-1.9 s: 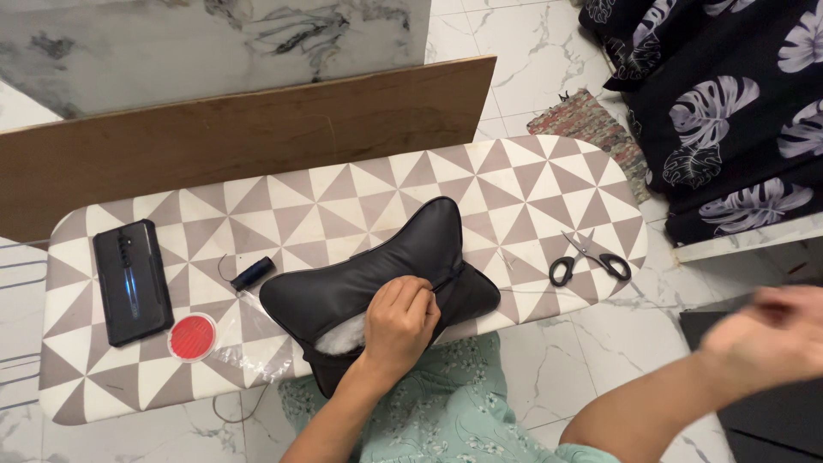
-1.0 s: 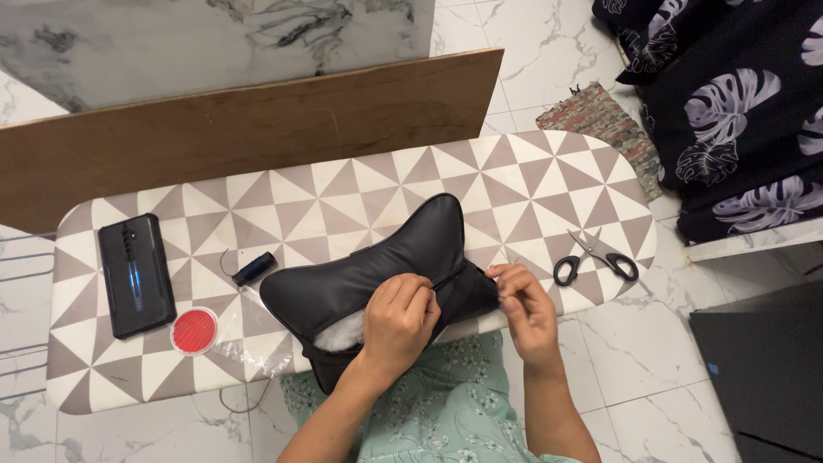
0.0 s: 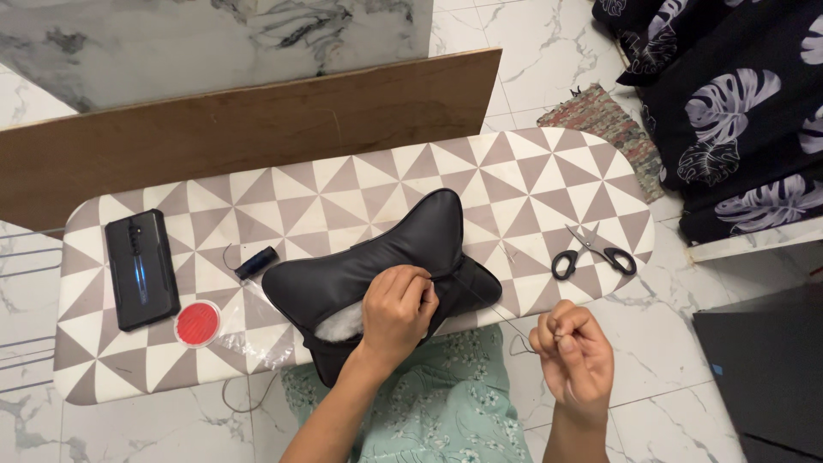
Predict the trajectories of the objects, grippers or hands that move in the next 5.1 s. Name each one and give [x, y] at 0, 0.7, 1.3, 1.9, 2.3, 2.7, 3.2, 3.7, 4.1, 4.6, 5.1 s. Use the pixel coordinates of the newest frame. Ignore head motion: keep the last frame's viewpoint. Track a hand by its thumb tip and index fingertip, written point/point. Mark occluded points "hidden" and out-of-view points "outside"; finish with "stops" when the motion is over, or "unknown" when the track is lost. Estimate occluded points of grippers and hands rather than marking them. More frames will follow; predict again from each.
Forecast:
sewing needle with black thread: [557, 336] [556, 332] [583, 317] [544, 310] [460, 282] [452, 281] stops
right hand: [566, 336]/[561, 334] [567, 332]/[561, 332] [593, 317]/[587, 316] [551, 306]/[545, 293] [468, 288]/[472, 275] [464, 294]/[463, 285] [461, 292]/[459, 283] [456, 288]/[456, 285] stops

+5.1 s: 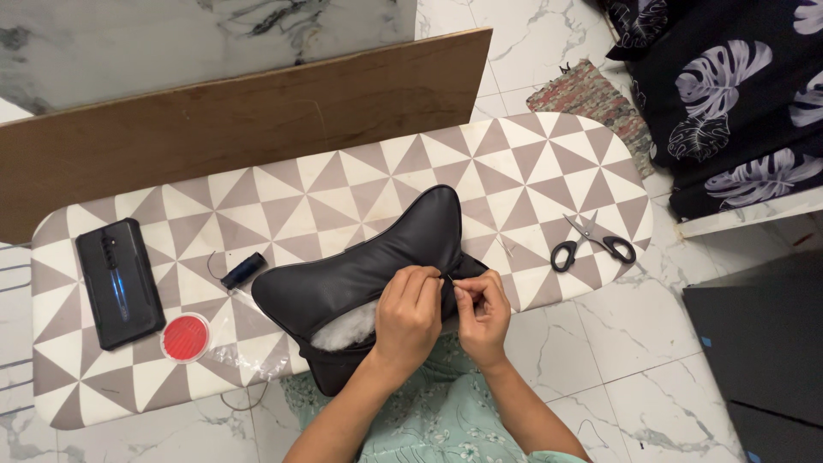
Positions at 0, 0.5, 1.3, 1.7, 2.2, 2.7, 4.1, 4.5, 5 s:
sewing needle with black thread: [450, 280] [448, 277] [450, 281] [445, 273] [436, 266] [428, 242] [538, 249] [474, 260] [473, 264]
right hand: [458, 288]/[457, 288] [454, 283]/[454, 283] [462, 291]/[465, 293] [457, 287]/[460, 286] [437, 266]/[446, 260] [430, 244]/[437, 242] [549, 247]/[547, 246] [497, 264]/[487, 256] [492, 267]/[490, 260]

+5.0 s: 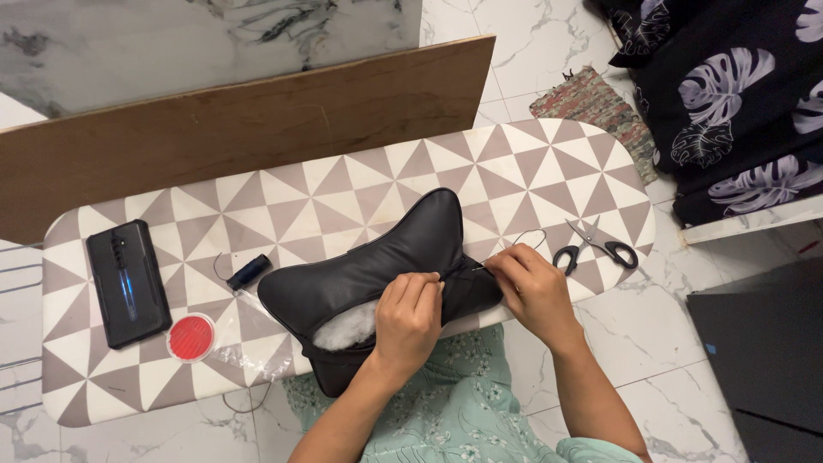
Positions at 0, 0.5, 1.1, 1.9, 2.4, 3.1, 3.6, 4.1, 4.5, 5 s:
sewing needle with black thread: [475, 268] [467, 304] [460, 298] [472, 303] [600, 297] [595, 291] [592, 286] [475, 281] [492, 283] [507, 290]
right hand: [493, 271]/[491, 263] [480, 302]/[477, 291] [479, 315]/[470, 311] [478, 308]/[486, 308] [607, 308]/[609, 302] [814, 373]/[808, 370] [608, 289]/[611, 293] [480, 284]/[487, 286] [496, 282]/[507, 285] [509, 291]/[520, 294]

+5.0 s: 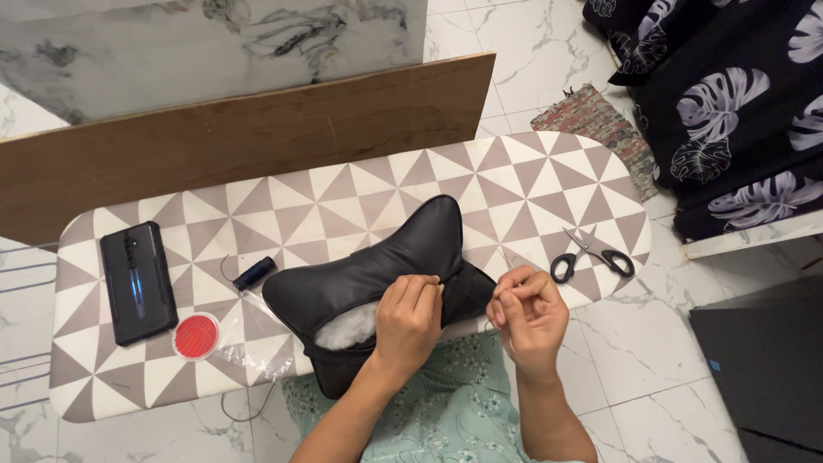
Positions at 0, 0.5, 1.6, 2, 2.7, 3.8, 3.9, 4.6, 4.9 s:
sewing needle with black thread: [504, 292] [508, 301] [451, 286] [448, 287] [442, 284] [435, 267] [435, 259] [666, 165] [715, 184]
right hand: [506, 293]/[516, 296] [510, 303]/[521, 307] [460, 301]/[459, 293] [455, 297]/[455, 294] [448, 293]/[455, 288] [436, 269]/[446, 267] [438, 261]/[447, 261] [695, 162]/[697, 168] [731, 182]/[741, 190]

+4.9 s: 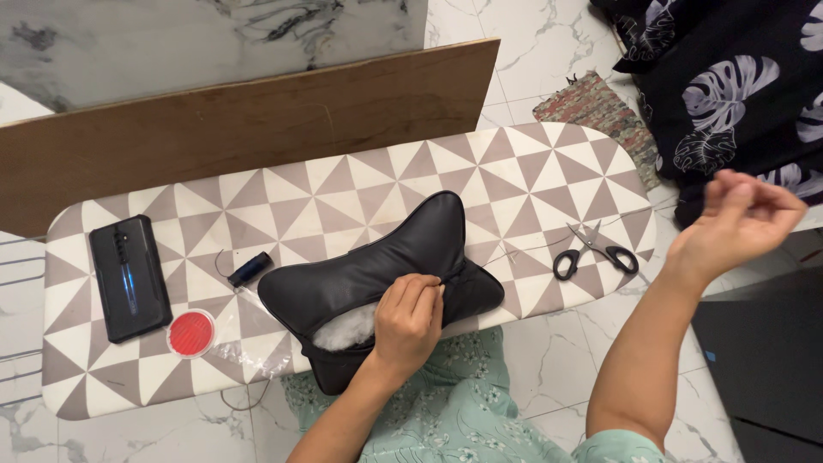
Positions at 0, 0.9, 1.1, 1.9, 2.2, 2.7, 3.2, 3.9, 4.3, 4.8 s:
sewing needle with black thread: [728, 183] [458, 288] [467, 302] hidden hidden [470, 289] [495, 288] [500, 300] [510, 291] [506, 292]
right hand: [744, 181]/[755, 189] [479, 291]/[472, 282] [473, 307]/[473, 295] [782, 361]/[777, 366] [779, 344]/[781, 340] [477, 297]/[483, 283] [500, 292]/[498, 292] [500, 299]/[502, 303] [523, 283]/[513, 285] [518, 295]/[526, 288]

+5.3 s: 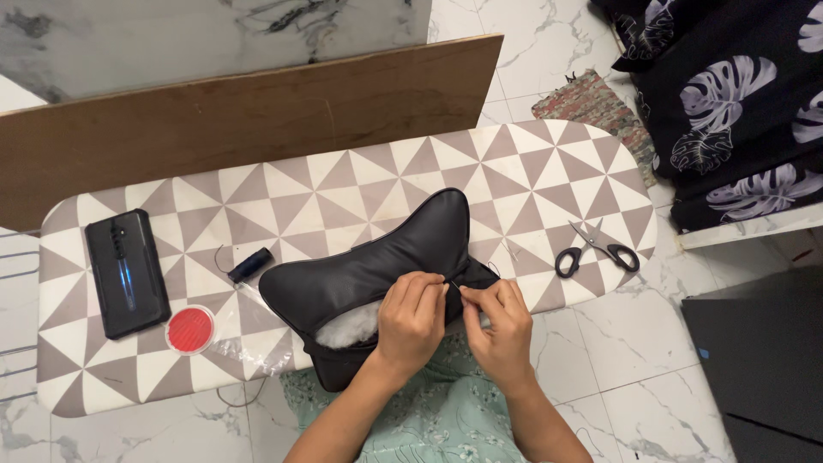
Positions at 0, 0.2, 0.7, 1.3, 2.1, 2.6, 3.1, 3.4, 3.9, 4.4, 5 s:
sewing needle with black thread: [455, 286] [455, 286] [454, 293] [453, 289] [451, 287] [448, 280] [446, 274] [448, 272] [436, 257] [620, 149] [603, 209]
right hand: [466, 298]/[464, 290] [467, 299]/[463, 292] [462, 301]/[462, 297] [459, 297]/[460, 294] [458, 297]/[459, 294] [454, 289]/[457, 287] [457, 291]/[463, 285] [453, 275]/[460, 271] [440, 256]/[449, 254] [637, 140]/[639, 145] [621, 206]/[622, 205]

